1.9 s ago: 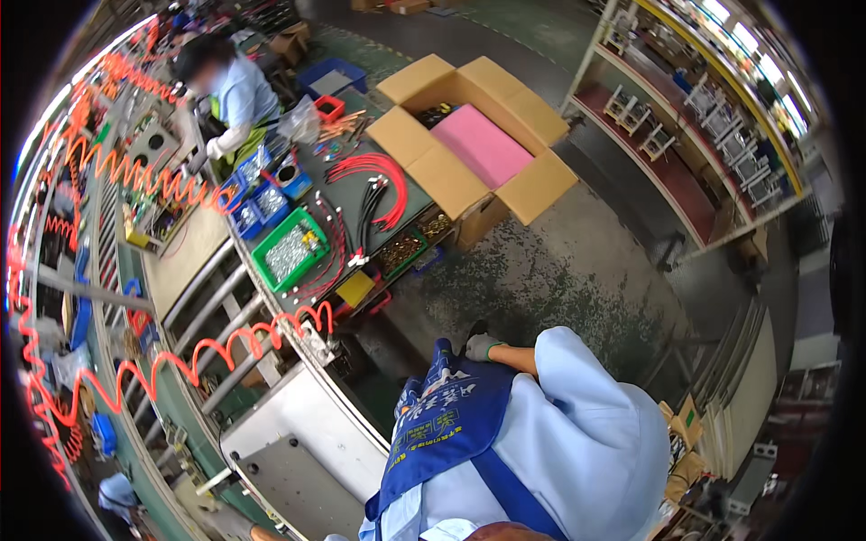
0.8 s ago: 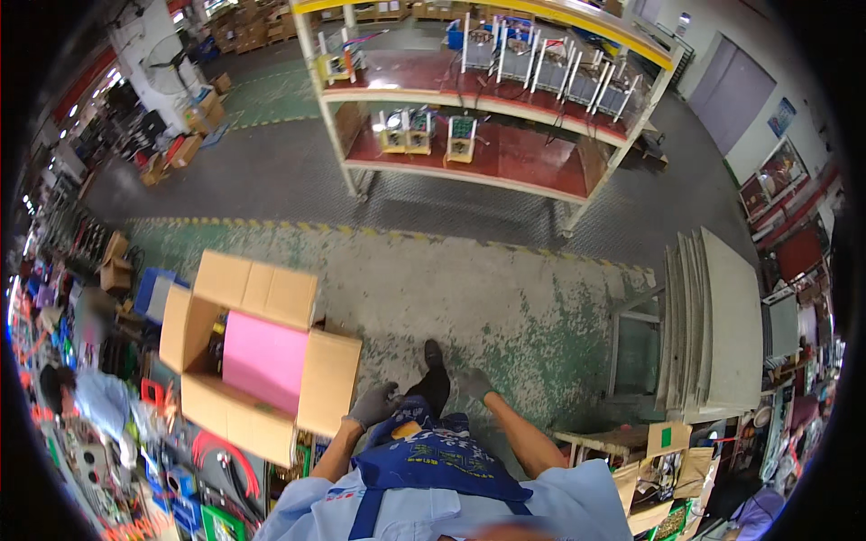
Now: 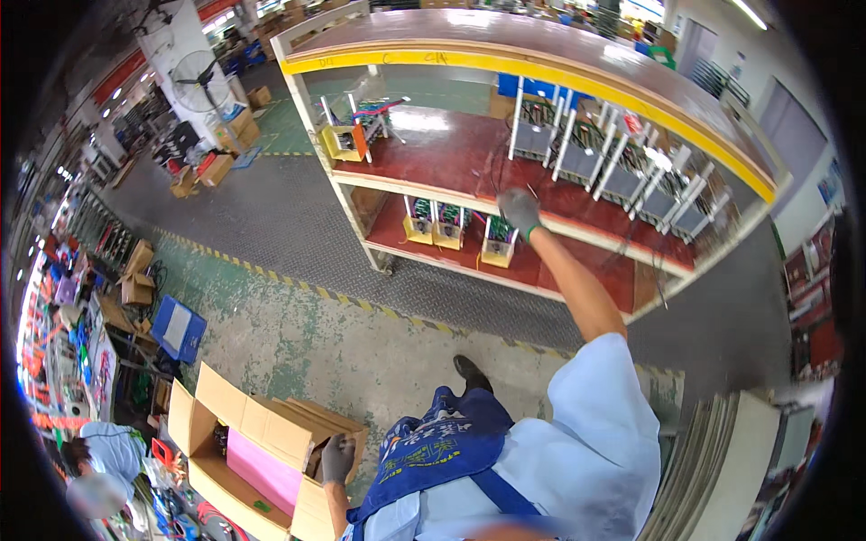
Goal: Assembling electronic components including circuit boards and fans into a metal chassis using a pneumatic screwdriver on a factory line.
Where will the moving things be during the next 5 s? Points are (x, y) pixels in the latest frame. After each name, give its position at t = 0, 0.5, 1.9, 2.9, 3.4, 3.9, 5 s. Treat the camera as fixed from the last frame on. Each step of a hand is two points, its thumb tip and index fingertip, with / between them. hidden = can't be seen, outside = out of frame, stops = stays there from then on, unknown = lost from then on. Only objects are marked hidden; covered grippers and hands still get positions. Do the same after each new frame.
green circuit board assembly with white rails and yellow sheet: (533, 131) (531, 135) outside hidden hidden hidden hidden
left hand: (354, 439)/(346, 434) (383, 425)/(374, 426) outside unknown
right hand: (498, 199)/(507, 207) (502, 92)/(509, 88) outside unknown

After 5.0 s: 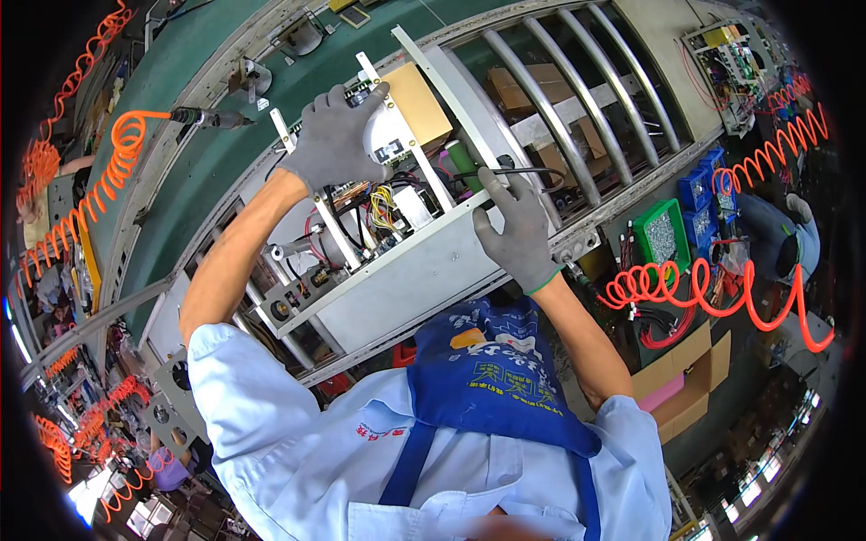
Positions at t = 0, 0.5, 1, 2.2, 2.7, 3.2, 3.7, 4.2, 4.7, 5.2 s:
green circuit board assembly with white rails and yellow sheet: (379, 133) (378, 135) (369, 137) (356, 139) (356, 139) (356, 139) (356, 139) (371, 136) stops
silver pneumatic screwdriver with orange coiled hose: (579, 275) (579, 275) (578, 272) (543, 292) (532, 293) (510, 275) (511, 268) (503, 266) (520, 277) (536, 288)
small metal screw: hidden hidden hidden hidden (511, 285) (478, 251) (478, 220) (466, 216) hidden hidden
left hand: (379, 170)/(384, 89) (383, 166)/(377, 87) (375, 155)/(357, 78) (488, 248)/(488, 243) (503, 276)/(512, 274) (469, 244)/(481, 245) (393, 190)/(353, 141) (375, 161)/(360, 84) (374, 164)/(363, 88) (384, 177)/(362, 96)
right hand: (485, 211)/(485, 171) (480, 213)/(484, 168) (537, 261)/(544, 240) (559, 340)/(567, 324) (554, 355)/(551, 341) (521, 331)/(519, 318) (513, 305)/(520, 292) (500, 293)/(510, 284) (502, 292)/(512, 281) (507, 296)/(516, 282)

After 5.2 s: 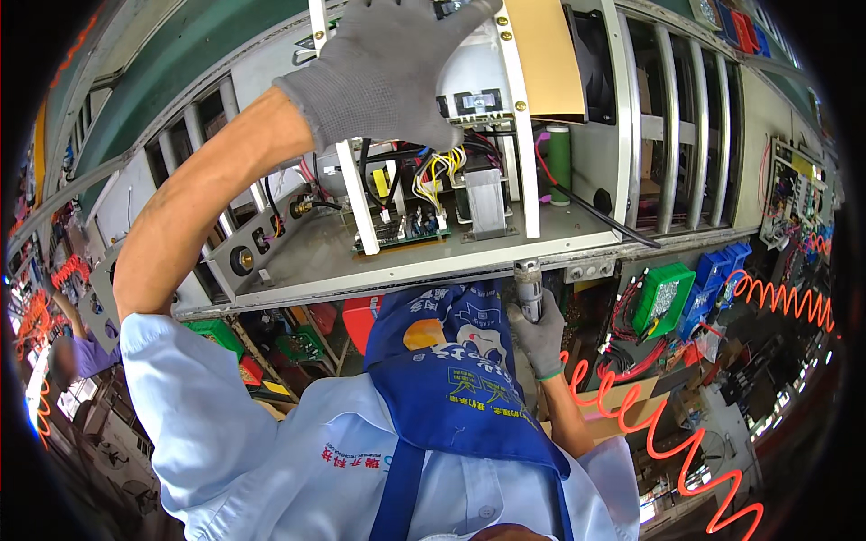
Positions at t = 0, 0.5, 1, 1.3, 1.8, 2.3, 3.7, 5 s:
green circuit board assembly with white rails and yellow sheet: (453, 74) (470, 82) (474, 84) (478, 82) (482, 80) (472, 90) (483, 73) (483, 73)
silver pneumatic screwdriver with orange coiled hose: (529, 288) (525, 286) (528, 281) (527, 275) (524, 268) (521, 244) (529, 329) hidden
left hand: (453, 137)/(475, 5) (473, 146)/outside (466, 138)/(506, 0) (498, 125)/outside (475, 153)/(491, 16) (483, 157)/outside (457, 245)/(458, 235) (507, 288)/(507, 278)
right hand: (512, 309)/(525, 294) (509, 305)/(522, 289) (512, 300)/(524, 288) (512, 294)/(525, 282) (509, 288)/(524, 282) (505, 274)/(522, 261) (510, 356)/(524, 340) (490, 362)/(492, 362)

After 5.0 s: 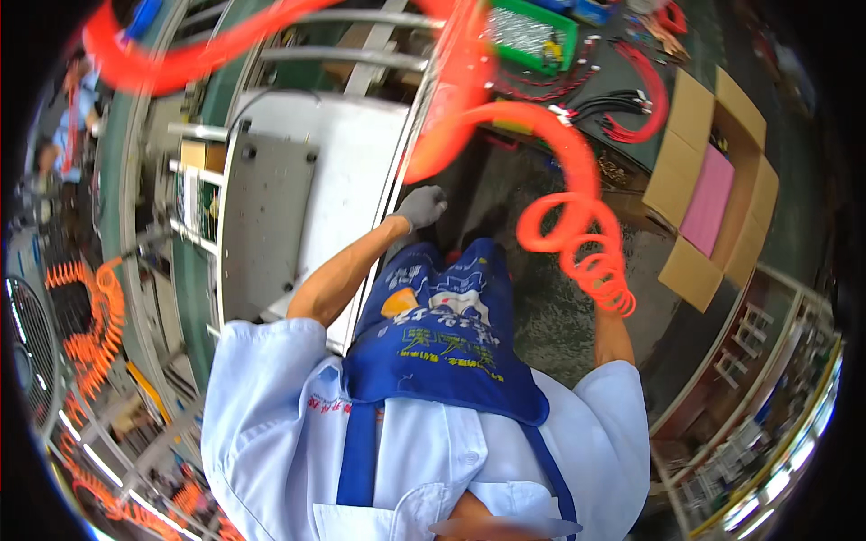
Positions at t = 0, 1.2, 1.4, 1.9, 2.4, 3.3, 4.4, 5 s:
silver pneumatic screwdriver with orange coiled hose: hidden (547, 248) (540, 249) (531, 238) (503, 251) (515, 202) (440, 239) (434, 232)
left hand: (442, 205)/(438, 199) (453, 266)/(448, 263) (456, 264)/(451, 261) (486, 216)/(489, 223) (463, 191)/(471, 199) (453, 254)/(453, 256) (387, 199)/(402, 203) (376, 183)/(387, 185)
right hand: (581, 271)/(588, 270) (536, 245)/(542, 250) (532, 248)/(538, 252) (539, 264)/(544, 244) (515, 280)/(521, 253) (511, 206)/(513, 211) (462, 271)/(459, 241) (458, 263)/(454, 237)

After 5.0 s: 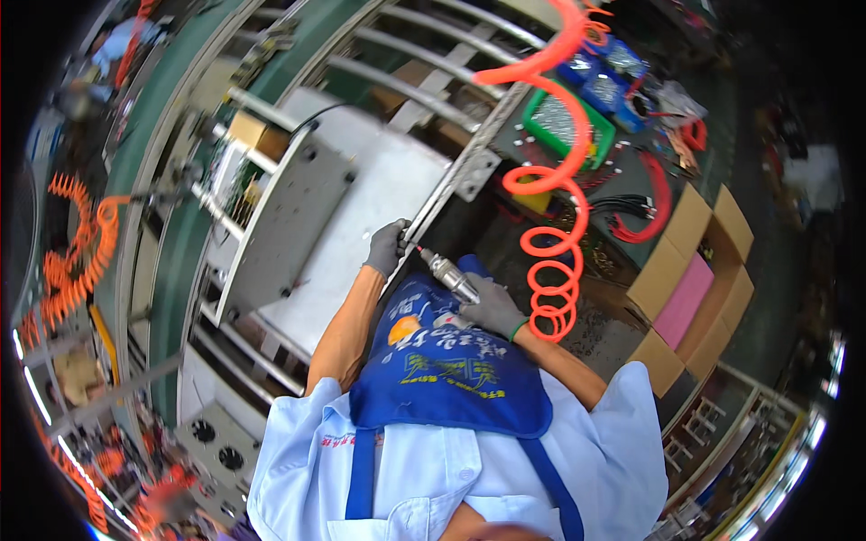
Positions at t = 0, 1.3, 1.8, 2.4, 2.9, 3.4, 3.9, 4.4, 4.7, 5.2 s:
silver pneumatic screwdriver with orange coiled hose: (452, 277) (414, 262) (351, 264) (327, 267) (319, 268) (315, 267) (334, 273) (449, 262) (427, 258) (381, 275)
small metal screw: hidden (361, 241) (293, 232) (273, 236) (268, 236) (267, 235) hidden hidden hidden hidden
small metal screw: hidden hidden hidden hidden hidden hidden hidden hidden (375, 224) (334, 257)
left hand: (407, 218)/(415, 223) (350, 232)/(360, 240) (236, 241)/(245, 241) (245, 214)/(250, 226) (245, 211)/(249, 220) (245, 210)/(251, 221) (243, 218)/(240, 220) (379, 234)/(373, 230) (367, 221)/(374, 225) (321, 251)/(334, 250)
right hand: (467, 308)/(467, 286) (445, 290)/(431, 258) (370, 297)/(368, 274) (341, 297)/(343, 267) (334, 300)/(337, 270) (324, 298)/(333, 272) (346, 302)/(352, 277) (455, 295)/(461, 270) (437, 287)/(439, 259) (401, 301)/(399, 287)

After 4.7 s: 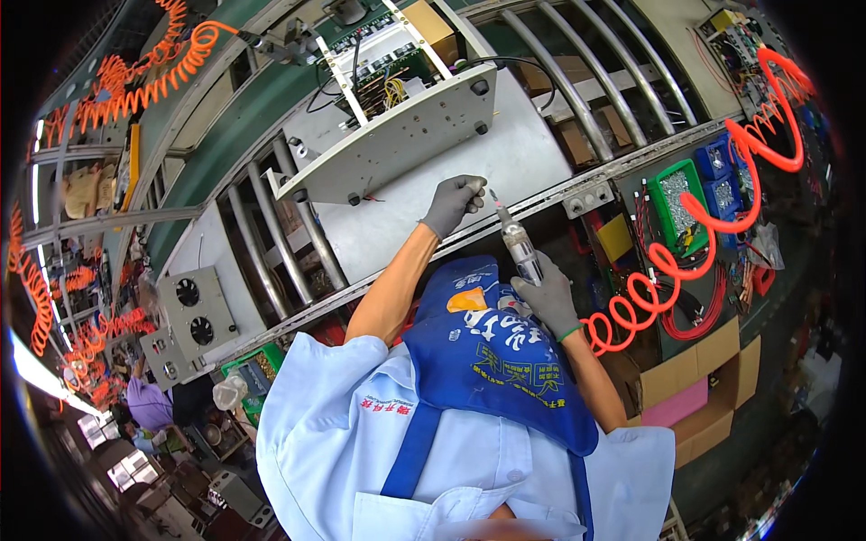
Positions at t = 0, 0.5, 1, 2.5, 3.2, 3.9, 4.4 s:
silver pneumatic screwdriver with orange coiled hose: (521, 250) (473, 242) (432, 208) (521, 268) (544, 255) (525, 216) (513, 187)
small metal screw: (483, 188) (432, 198) (401, 159) hidden hidden hidden hidden
small metal screw: hidden hidden hidden hidden hidden (487, 156) (467, 117)
left hand: (477, 181)/(481, 188) (424, 186)/(434, 191) (338, 136)/(334, 130) (473, 188)/(471, 182) (484, 182)/(482, 179) (473, 141)/(487, 153) (465, 127)/(467, 131)
right hand: (518, 282)/(529, 256) (480, 277)/(481, 261) (430, 232)/(439, 219) (515, 294)/(528, 282) (540, 285)/(551, 268) (524, 253)/(535, 225) (514, 225)/(523, 201)

